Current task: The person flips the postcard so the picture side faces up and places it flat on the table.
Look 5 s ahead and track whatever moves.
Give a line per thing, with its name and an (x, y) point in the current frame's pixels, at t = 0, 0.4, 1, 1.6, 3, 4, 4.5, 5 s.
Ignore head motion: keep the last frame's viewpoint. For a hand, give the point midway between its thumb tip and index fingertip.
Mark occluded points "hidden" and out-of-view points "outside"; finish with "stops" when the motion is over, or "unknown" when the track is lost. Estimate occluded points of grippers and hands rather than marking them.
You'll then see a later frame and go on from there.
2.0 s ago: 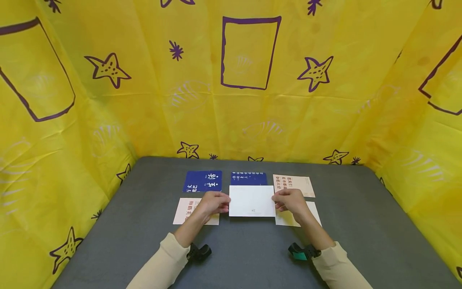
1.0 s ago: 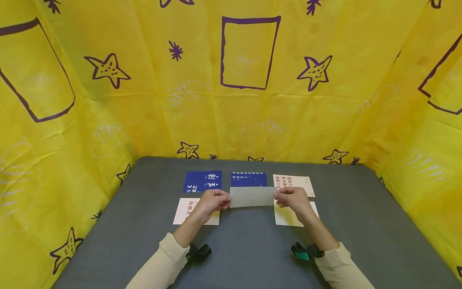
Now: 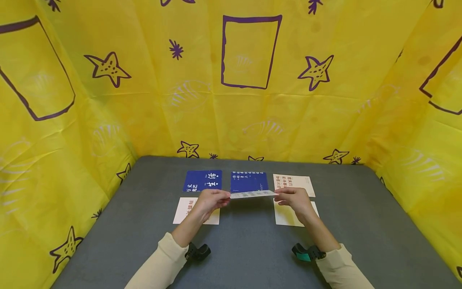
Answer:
white postcard with green lettering: (253, 194) (252, 196) (250, 199) (251, 203) (249, 211) stops
left hand: (228, 196) (227, 197) (226, 198) (227, 204) (226, 209) (249, 204) (266, 209) (277, 214)
right hand: (275, 194) (274, 197) (271, 200) (270, 207) (271, 213) (296, 205) (308, 205) (316, 208)

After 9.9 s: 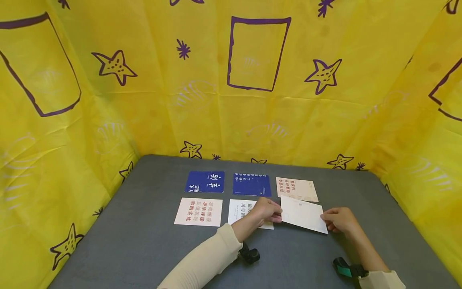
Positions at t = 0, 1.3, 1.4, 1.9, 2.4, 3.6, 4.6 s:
red postcard with white back: (303, 215) (304, 208) (304, 207) (305, 204) (305, 207) (304, 210) (303, 215)
left hand: (281, 213) (281, 210) (281, 209) (281, 207) (281, 203) (279, 206) (278, 215)
right hand: (322, 220) (325, 211) (324, 210) (328, 207) (329, 207) (322, 212) (323, 218)

